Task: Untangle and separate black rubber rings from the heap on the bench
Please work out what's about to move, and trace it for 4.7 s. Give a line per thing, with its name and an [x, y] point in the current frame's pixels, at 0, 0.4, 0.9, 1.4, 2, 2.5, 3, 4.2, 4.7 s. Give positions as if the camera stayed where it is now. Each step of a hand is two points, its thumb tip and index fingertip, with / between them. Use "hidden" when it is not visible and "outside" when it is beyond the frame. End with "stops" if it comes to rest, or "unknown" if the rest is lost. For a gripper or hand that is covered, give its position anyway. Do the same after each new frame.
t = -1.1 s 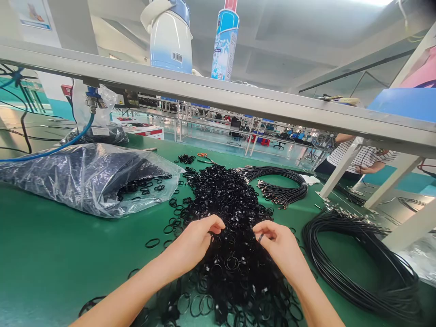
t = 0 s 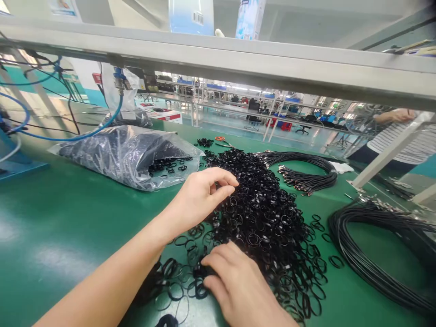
small tangle of black rubber rings: [203, 271] [228, 243] [264, 219] [260, 220] [259, 223] [255, 215] [253, 213] stops
left hand: [232, 189]/[237, 189] [227, 185]/[235, 186] [233, 199]/[242, 200] [249, 219]/[255, 226] [259, 224]/[256, 232] [257, 219]/[253, 223] [259, 213]/[256, 217] [256, 209]/[250, 218] [265, 214]/[252, 204]
right hand: [209, 278]/[201, 266] [232, 244]/[227, 241] [261, 214]/[259, 211] [258, 210]/[258, 211] [266, 215]/[257, 213] [263, 216]/[259, 209] [260, 215]/[259, 214] [272, 215]/[261, 201] [264, 211]/[257, 206]

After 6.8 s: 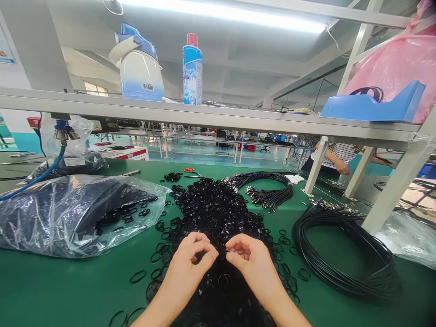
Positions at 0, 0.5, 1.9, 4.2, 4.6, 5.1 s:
right hand: [231, 256]/[226, 250] [227, 264]/[221, 257] [244, 238]/[242, 236] [300, 267]/[300, 263] [304, 260]/[303, 257] [302, 260]/[301, 259]

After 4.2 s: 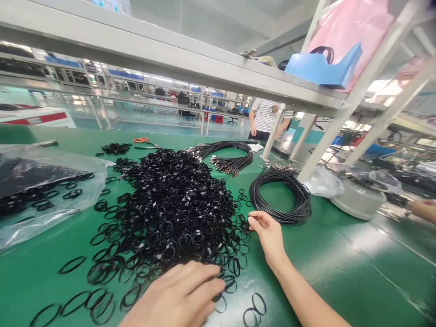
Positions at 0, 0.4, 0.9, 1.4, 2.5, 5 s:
right hand: [250, 218]/[250, 215] [253, 212]/[253, 210] [252, 212]/[251, 211] [250, 213]/[250, 213] [258, 213]/[257, 212] unknown

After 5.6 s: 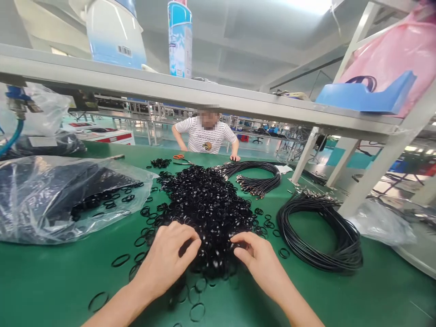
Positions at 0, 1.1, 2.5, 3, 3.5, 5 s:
left hand: [198, 241]/[198, 245] [229, 238]/[231, 244] [224, 233]/[228, 231] [227, 237]/[228, 230] [217, 227]/[217, 230] [228, 232]/[225, 246]
right hand: [239, 251]/[230, 244] [233, 243]/[232, 240] [248, 240]/[242, 245] [238, 244]/[230, 241] [236, 247]/[238, 248] [230, 249]/[229, 242]

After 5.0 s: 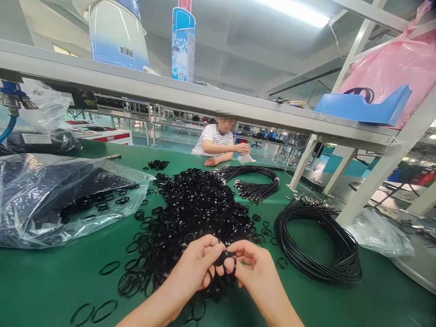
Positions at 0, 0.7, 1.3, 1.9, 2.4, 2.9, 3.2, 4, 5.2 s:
knotted clump of black rubber rings: [225, 257] [226, 251] [226, 248] [228, 254] [226, 252] [227, 252] [226, 258] hidden hidden
left hand: [226, 241]/[223, 256] [226, 243]/[223, 249] [221, 245]/[226, 240] [224, 255]/[227, 253] [215, 249]/[225, 248] [218, 251]/[228, 246] [215, 252]/[228, 253] [207, 283]/[221, 294] [199, 260]/[208, 235]
right hand: [227, 259]/[227, 251] [239, 254]/[231, 247] [243, 253]/[229, 245] [236, 258]/[228, 254] [254, 264]/[234, 262] [244, 260]/[231, 259] [253, 270]/[230, 271] [263, 260]/[242, 251] [237, 252]/[230, 240]

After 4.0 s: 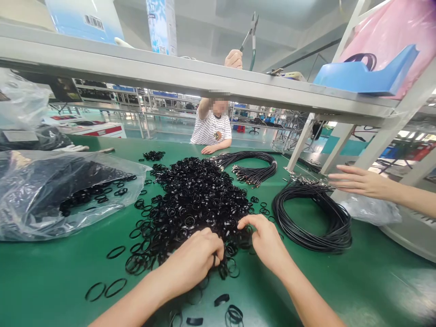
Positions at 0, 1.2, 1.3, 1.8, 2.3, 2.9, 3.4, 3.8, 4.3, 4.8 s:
heap of black rubber rings: [198, 207] [198, 207] [200, 210] [203, 213] [202, 214] [204, 213] [201, 215] stops
left hand: [207, 259]/[220, 267] [198, 240]/[206, 217] [196, 238]/[208, 223] [197, 212]/[210, 205] [207, 215]/[210, 206] [201, 209]/[210, 206] [191, 206]/[209, 197] [204, 202]/[211, 200] unknown
right hand: [259, 236]/[239, 229] [234, 231]/[227, 220] [226, 241]/[220, 224] [250, 219]/[236, 207] [248, 213]/[242, 204] [239, 207]/[230, 199] [244, 202]/[230, 194] [238, 201]/[228, 200] outside outside

